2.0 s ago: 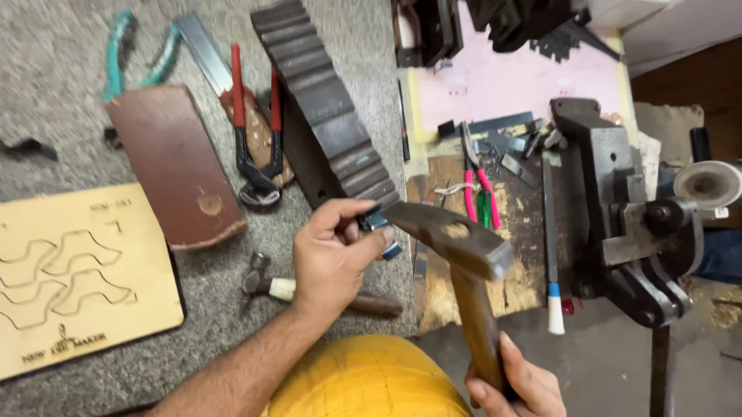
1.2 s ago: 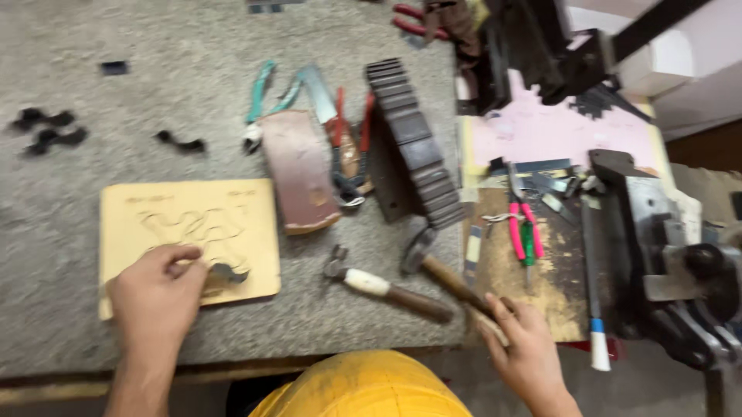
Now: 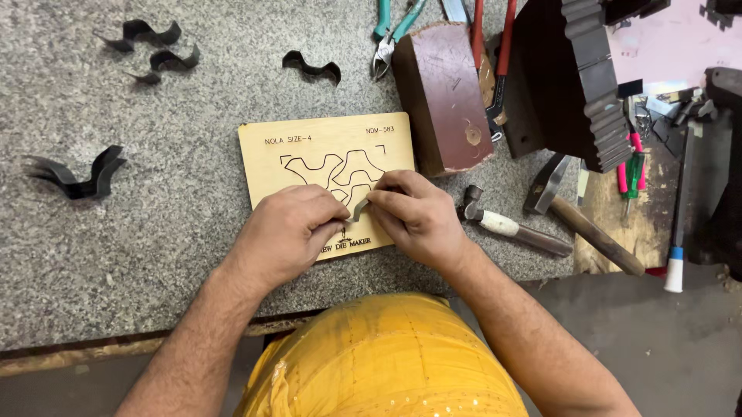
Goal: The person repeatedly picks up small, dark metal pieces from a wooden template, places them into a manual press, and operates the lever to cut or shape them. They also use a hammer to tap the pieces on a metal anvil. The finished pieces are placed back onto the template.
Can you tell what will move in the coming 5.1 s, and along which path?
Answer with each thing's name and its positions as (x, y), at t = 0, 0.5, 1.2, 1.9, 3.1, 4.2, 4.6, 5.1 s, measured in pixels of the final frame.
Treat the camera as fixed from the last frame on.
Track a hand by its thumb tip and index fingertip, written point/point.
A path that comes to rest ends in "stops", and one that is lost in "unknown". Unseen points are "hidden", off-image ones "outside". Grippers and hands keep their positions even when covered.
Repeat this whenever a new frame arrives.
small curved dark metal strip: (359, 208) (361, 207) (470, 205) (613, 81) outside outside outside (392, 198)
small hammer with white-taped handle: (515, 229) (515, 229) (515, 229) (508, 238) outside outside (579, 247) (506, 244)
left hand: (343, 226)/(341, 214) (345, 228)/(340, 216) (465, 220)/(464, 204) (603, 105)/(602, 76) outside outside outside (383, 206)/(388, 190)
right hand: (373, 207)/(368, 194) (381, 211)/(373, 196) (481, 232)/(465, 221) (538, 266)/(539, 247) outside outside (594, 241)/(592, 229) (535, 268)/(541, 240)

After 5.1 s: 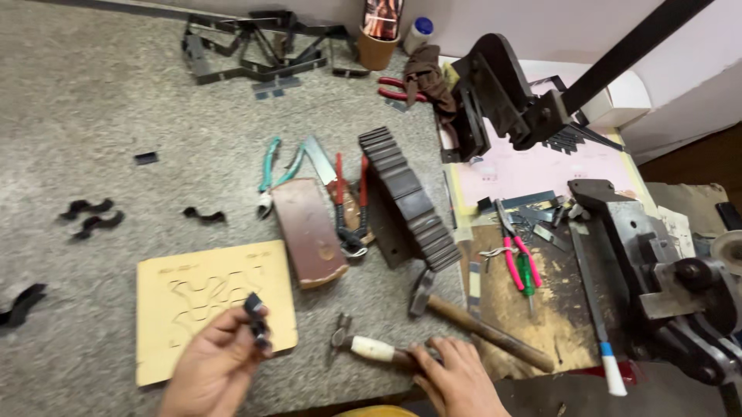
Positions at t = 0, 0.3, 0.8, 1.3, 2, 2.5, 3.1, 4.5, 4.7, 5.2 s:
small curved dark metal strip: (257, 322) (274, 360) (236, 368) (210, 340) (211, 334) (218, 331) (228, 334) (602, 291) (621, 244) (621, 223)
left hand: (246, 330)/(255, 315) (278, 370)/(284, 359) (231, 392)/(225, 365) (174, 358)/(174, 332) (195, 355)/(195, 341) (193, 350)/(200, 346) (202, 351)/(210, 348) (597, 302)/(592, 291) (613, 253)/(611, 244) (608, 229)/(612, 224)
right hand: (420, 379)/(413, 346) outside/(310, 366) (246, 387)/(251, 370) (239, 344)/(238, 332) (232, 338)/(226, 326) (233, 335)/(230, 323) (242, 335)/(236, 321) outside/(712, 412) outside outside

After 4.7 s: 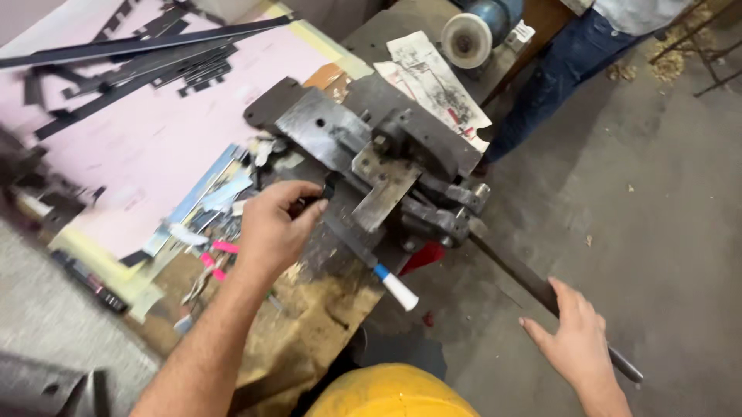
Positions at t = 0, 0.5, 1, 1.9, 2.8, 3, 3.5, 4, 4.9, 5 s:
small curved dark metal strip: (325, 190) (336, 136) (345, 142) (341, 139) (332, 257) (329, 297) outside outside outside outside
long metal press lever: (551, 299) (572, 308) (597, 315) (587, 299) (537, 281) stops
left hand: (321, 211)/(316, 198) (326, 157)/(326, 147) (332, 155)/(330, 150) (335, 153)/(337, 145) (348, 215)/(345, 205) (332, 316)/(318, 305) outside outside outside outside
right hand: (524, 318)/(552, 282) (568, 322)/(604, 322) (583, 329)/(605, 330) (582, 322)/(594, 319) (522, 284)/(541, 260) (383, 325)/(388, 300) outside outside outside outside

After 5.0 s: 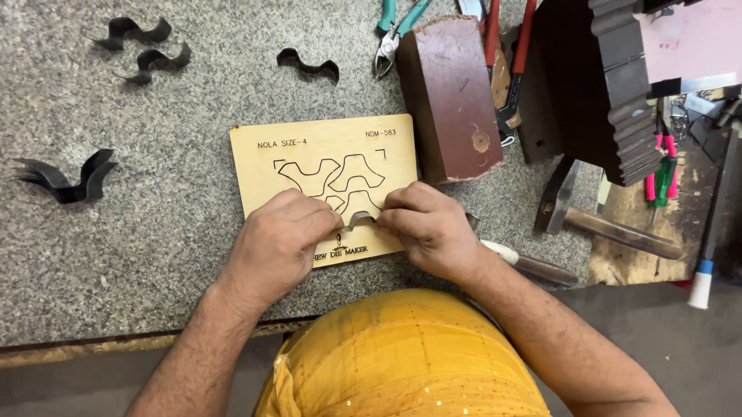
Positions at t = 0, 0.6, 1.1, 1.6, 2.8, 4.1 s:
small curved dark metal strip: (359, 217) (365, 215) (364, 218) (413, 241) outside outside
long metal press lever: outside outside outside outside outside (730, 391)
left hand: (326, 228)/(337, 220) (326, 225)/(340, 223) (324, 229)/(338, 228) (388, 245)/(379, 222) outside outside
right hand: (394, 226)/(380, 221) (391, 221)/(382, 214) (395, 227)/(386, 217) (434, 254)/(444, 243) outside (734, 393)/(734, 396)

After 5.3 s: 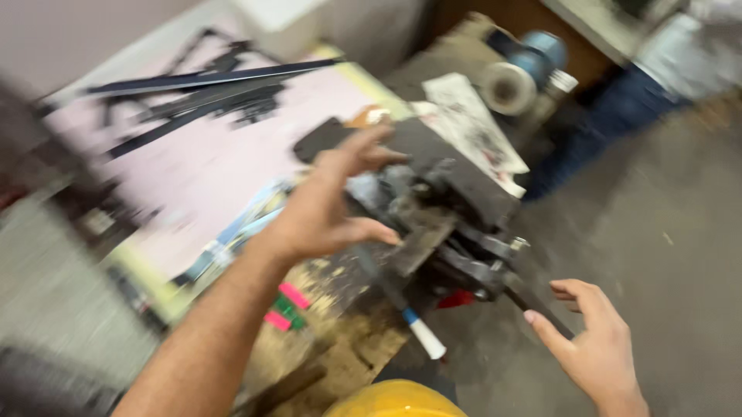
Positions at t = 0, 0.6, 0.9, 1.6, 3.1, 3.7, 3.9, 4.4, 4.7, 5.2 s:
large wooden-handled cross-peen hammer: (284, 388) (284, 388) (284, 388) (284, 388) (284, 388) (284, 388) (284, 388) (284, 388) (284, 388) (276, 375)
left hand: (396, 247)/(386, 125) outside outside outside outside outside outside outside outside outside
right hand: (535, 318)/(557, 294) outside outside outside outside outside outside outside outside/(186, 399) (325, 385)/(322, 358)

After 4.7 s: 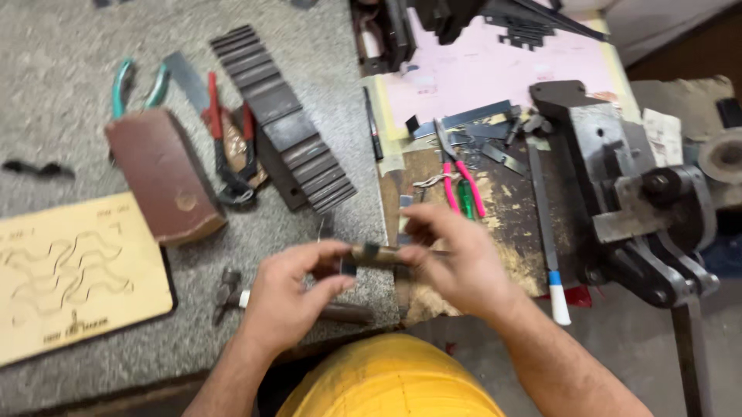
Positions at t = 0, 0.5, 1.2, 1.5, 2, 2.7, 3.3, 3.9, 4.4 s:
small curved dark metal strip: (366, 255) (330, 196) (335, 189) (339, 188) (339, 186) (339, 189) (339, 187) (292, 225) (71, 295)
large wooden-handled cross-peen hammer: (388, 257) (400, 267) (438, 268) (422, 265) (423, 273) (430, 270) (416, 268) (463, 267) (419, 270)
left hand: (351, 283)/(348, 247) (339, 214)/(321, 194) (342, 206)/(327, 189) (346, 207)/(331, 189) (344, 207)/(331, 188) (346, 203)/(330, 187) (346, 207)/(331, 189) (290, 241)/(279, 218) (81, 307)/(72, 284)
right hand: (409, 252)/(407, 220) (445, 298)/(455, 276) (453, 361)/(473, 300) (443, 358)/(458, 300) (438, 360)/(453, 301) (447, 356)/(465, 299) (442, 359)/(458, 301) (473, 327)/(497, 286) (446, 312)/(464, 290)

